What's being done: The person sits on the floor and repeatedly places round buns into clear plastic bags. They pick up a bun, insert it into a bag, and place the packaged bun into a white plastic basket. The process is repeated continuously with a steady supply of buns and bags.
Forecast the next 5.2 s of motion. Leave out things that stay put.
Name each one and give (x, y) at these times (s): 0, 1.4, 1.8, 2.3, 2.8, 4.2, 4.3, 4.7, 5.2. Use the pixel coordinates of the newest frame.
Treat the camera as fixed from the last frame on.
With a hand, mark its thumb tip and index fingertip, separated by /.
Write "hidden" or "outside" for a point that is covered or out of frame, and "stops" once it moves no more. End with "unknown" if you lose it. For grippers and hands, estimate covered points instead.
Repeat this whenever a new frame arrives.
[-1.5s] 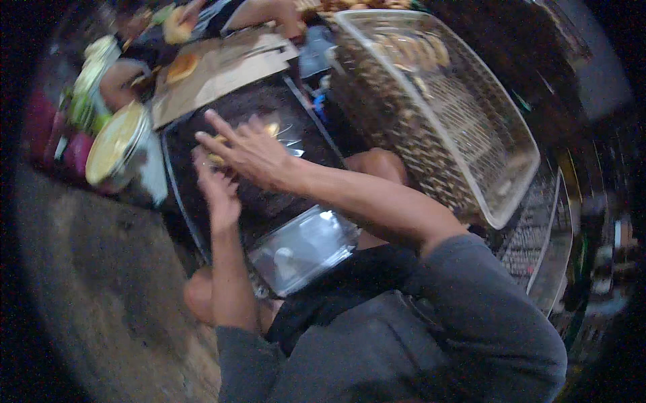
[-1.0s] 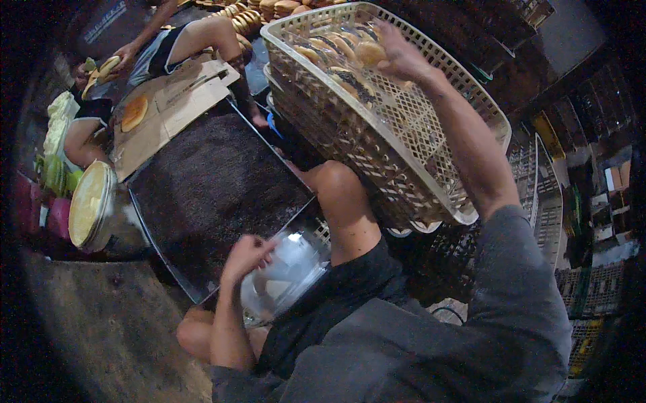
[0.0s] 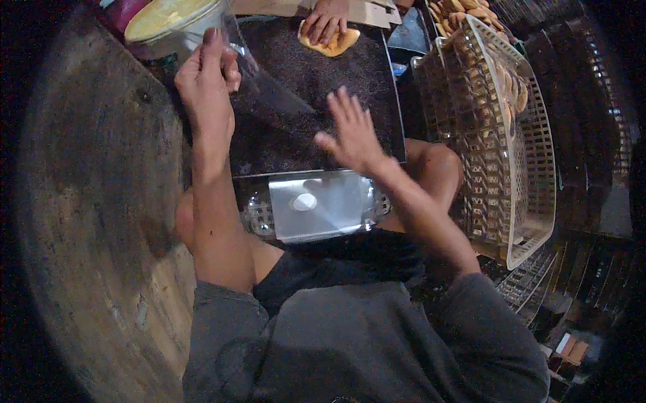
golden bun: (329, 39) (330, 29) (322, 31) (339, 45) (347, 59) (418, 86) (424, 79) (301, 61) outside
clear plastic bag: (264, 81) (274, 53) (253, 44) (210, 46) (207, 42) (268, 56) (287, 66) (303, 64) outside
left hand: (216, 36)/(230, 54) (224, 32)/(226, 46) (183, 39)/(210, 48) (173, 50)/(203, 43) (175, 42)/(200, 37) (193, 34)/(219, 36) (211, 32)/(238, 38) (273, 60)/(287, 54) (284, 61)/(314, 74)
right hand: (317, 137)/(334, 96) (339, 31)/(342, 33) (305, 37)/(306, 27) (332, 63)/(359, 51) (363, 74)/(377, 65) (454, 70)/(457, 53) (459, 59)/(462, 43) (372, 64)/(381, 37) (400, 32)/(417, 2)

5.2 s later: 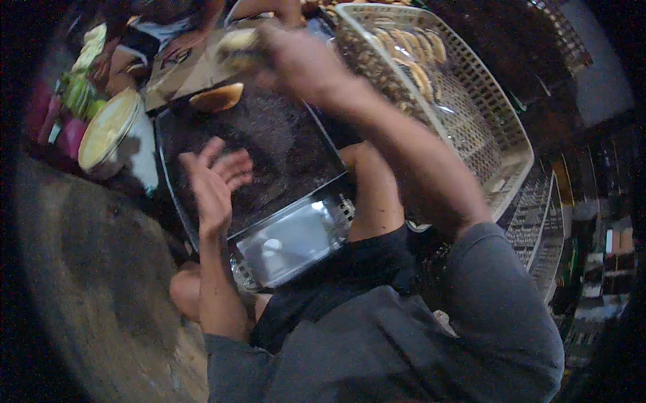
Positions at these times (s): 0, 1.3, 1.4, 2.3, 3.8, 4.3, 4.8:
golden bun: (243, 48) (438, 81) stops
golden bun: (217, 98) (217, 98) (217, 98) (232, 100) (319, 14) (450, 87) (446, 82)
clear plastic bag: (243, 48) (437, 81) stops
clear plastic bag: hidden (235, 148) (212, 141) (144, 143) (318, 17) (451, 91) (446, 82)
clear plastic bag: hidden hidden hidden hidden hidden (301, 242) (252, 145)
left hand: (189, 151)/(224, 143) (190, 147)/(200, 151) (168, 145)/(178, 153) (102, 191)/(119, 165) (205, 145)/(217, 155) (314, 240)/(290, 240) (263, 149)/(256, 168)
right hand: (267, 71)/(268, 36) (268, 133)/(270, 142) (242, 119)/(248, 129) (241, 115)/(251, 102) (341, 32)/outside (449, 66)/(458, 58) (268, 112)/(274, 94)

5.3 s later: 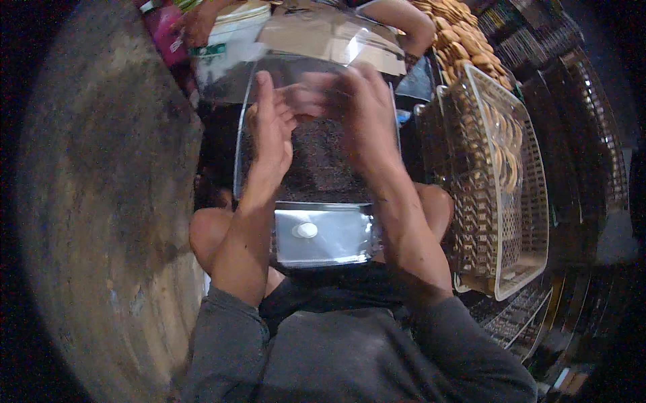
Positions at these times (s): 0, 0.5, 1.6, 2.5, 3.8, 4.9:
clear plastic bag: (318, 65) (351, 132) (223, 68) (248, 78) (284, 71) (229, 64)
left hand: (267, 75)/(301, 86) (315, 100)/(321, 110) (218, 88)/(219, 95) (192, 82)/(207, 105) (225, 66)/(238, 86) (172, 81)/(191, 100)
right hand: (349, 72)/(336, 74) (393, 146)/(384, 152) (313, 63)/(330, 64) (279, 62)/(296, 62) (378, 75)/(383, 77) (281, 120)/(286, 99)

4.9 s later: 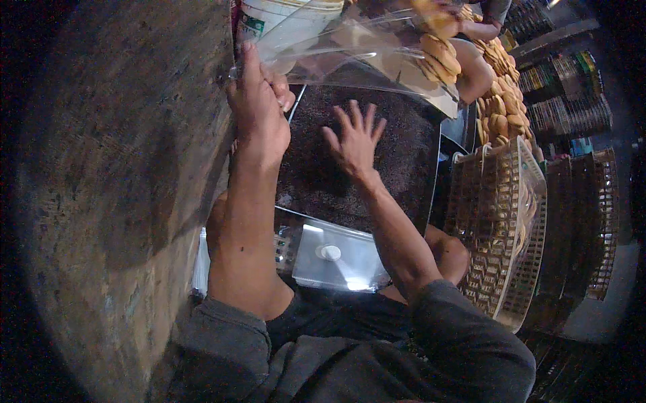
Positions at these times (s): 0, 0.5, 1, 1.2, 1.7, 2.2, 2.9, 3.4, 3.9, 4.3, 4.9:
clear plastic bag: (328, 55) (309, 57) (365, 60) (386, 70) (379, 72) (389, 79) (374, 96) (349, 100) (365, 86) (377, 100) (406, 164)
left hand: (248, 44)/(263, 78) (234, 45)/(254, 75) (276, 45)/(284, 79) (290, 45)/(294, 82) (284, 40)/(289, 78) (288, 46)/(292, 81) (291, 53)/(298, 85) (278, 46)/(289, 80) (281, 47)/(287, 86) (295, 54)/(296, 88) (355, 93)/(352, 103)
right hand: (334, 128)/(346, 108) (330, 121)/(330, 112) (372, 194)/(387, 159) (349, 220)/(345, 189) (351, 152)/(352, 139) (423, 181)/(426, 162) (376, 190)/(384, 177) (333, 216)/(317, 191) (346, 147)/(350, 128) (413, 173)/(429, 145) (421, 170)/(423, 165)

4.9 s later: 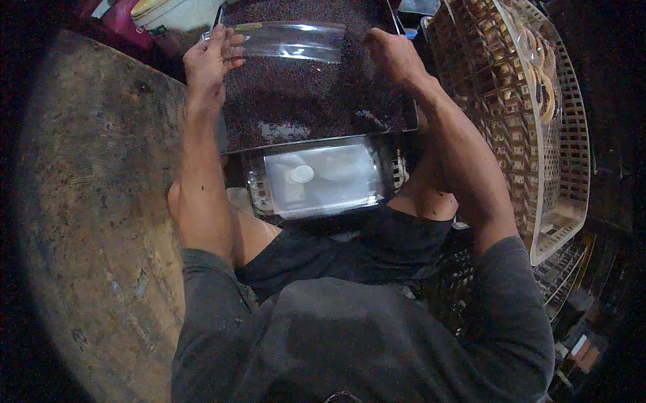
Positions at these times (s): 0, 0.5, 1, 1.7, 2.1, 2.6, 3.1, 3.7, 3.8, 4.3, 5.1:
clear plastic bag: (286, 42) (296, 29) (344, 49) (312, 188) (315, 194) (315, 194) (315, 194) (315, 194) (315, 194) (315, 194) hidden
stack of clear plastic bags: hidden hidden hidden (232, 258) (232, 258) (238, 241) (238, 235) (239, 229) (239, 224) (242, 224) (201, 175)
left hand: (219, 22)/(230, 30) (227, 17)/(244, 31) (273, 27)/(296, 51) (162, 252)/(173, 240) (231, 240)/(223, 240) (243, 236)/(228, 240) (236, 235)/(235, 235) (231, 232)/(227, 233) (235, 228)/(232, 230) (245, 232)/(239, 232) (225, 223)/(207, 181)
right hand: (368, 46)/(373, 41) (357, 37)/(360, 51) (378, 20)/(349, 36) (327, 140)/(323, 129) (395, 62)/(396, 54) (430, 70)/(431, 66) (432, 76)/(433, 68) (431, 76)/(432, 69) (432, 77)/(434, 71) (427, 77)/(429, 70) (279, 144)/(272, 103)

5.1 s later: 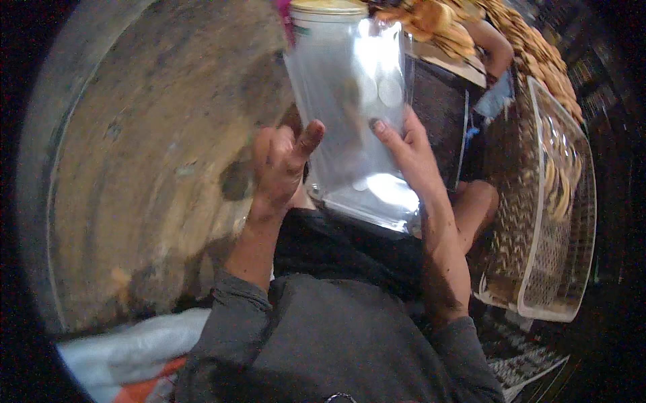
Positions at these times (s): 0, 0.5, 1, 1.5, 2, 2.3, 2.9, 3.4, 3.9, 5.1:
stack of clear plastic bags: (350, 101) (379, 212) (377, 190) (370, 189) (375, 190) (371, 191) (374, 188) (376, 193) stops
clear plastic bag: hidden hidden hidden hidden hidden hidden (375, 172) (382, 157) (388, 149) (408, 120)
left hand: (340, 134)/(332, 117) (365, 228)/(365, 223) (367, 220)/(371, 222) (379, 189)/(380, 200) (350, 194)/(373, 205) (352, 193)/(369, 210) (359, 195)/(368, 213) (329, 198)/(360, 218) (356, 199)/(364, 228) (377, 83)/(382, 91)
right hand: (379, 127)/(381, 110) (410, 198)/(413, 189) (433, 171)/(439, 159) (384, 180)/(385, 166) (364, 215)/(370, 193) (380, 191)/(380, 178) (400, 167)/(402, 162) (403, 167)/(404, 164) (410, 150)/(412, 149) (431, 134)/(427, 138)

